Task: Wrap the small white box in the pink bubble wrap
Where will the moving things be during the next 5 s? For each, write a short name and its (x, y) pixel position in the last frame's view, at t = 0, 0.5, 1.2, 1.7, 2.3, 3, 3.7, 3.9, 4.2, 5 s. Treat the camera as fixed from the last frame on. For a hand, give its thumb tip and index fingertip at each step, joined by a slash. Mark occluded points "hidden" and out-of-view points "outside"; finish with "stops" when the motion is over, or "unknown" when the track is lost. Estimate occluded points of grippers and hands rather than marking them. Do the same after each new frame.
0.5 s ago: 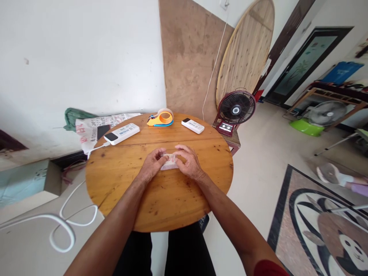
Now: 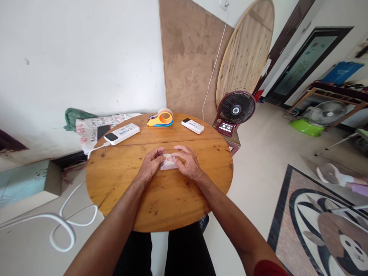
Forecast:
left hand: (167, 157)/(166, 150) (167, 158)/(165, 150) (166, 158)/(169, 152) (166, 157)/(170, 156) (166, 157)/(169, 158) (166, 157)/(169, 158) (167, 157)/(169, 158) (168, 157)/(170, 158) (167, 157)/(169, 156) (166, 157)/(168, 155)

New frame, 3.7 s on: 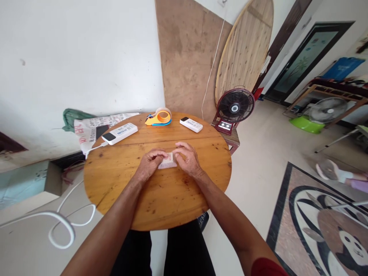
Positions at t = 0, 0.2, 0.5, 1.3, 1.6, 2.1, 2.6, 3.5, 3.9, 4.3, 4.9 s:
left hand: (164, 156)/(167, 157) (165, 156)/(167, 156) (164, 156)/(166, 155) (163, 156)/(166, 154) (163, 156)/(166, 154) (163, 156)/(167, 156) (163, 156)/(167, 156) (153, 152)/(154, 145) (150, 150)/(151, 146) (151, 150)/(151, 147) (153, 151)/(153, 149)

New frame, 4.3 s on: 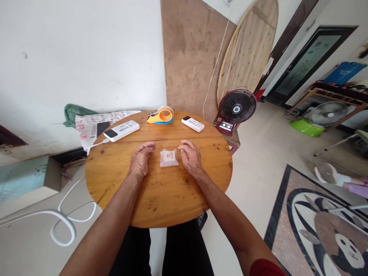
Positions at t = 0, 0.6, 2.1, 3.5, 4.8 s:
left hand: (153, 148)/(154, 145) (156, 150)/(156, 147) (163, 151)/(162, 148) (166, 153)/(164, 149) (162, 152)/(161, 148)
right hand: (183, 150)/(177, 149) (182, 151)/(177, 150) (179, 152)/(175, 151) (173, 159)/(168, 156) (177, 154)/(174, 151)

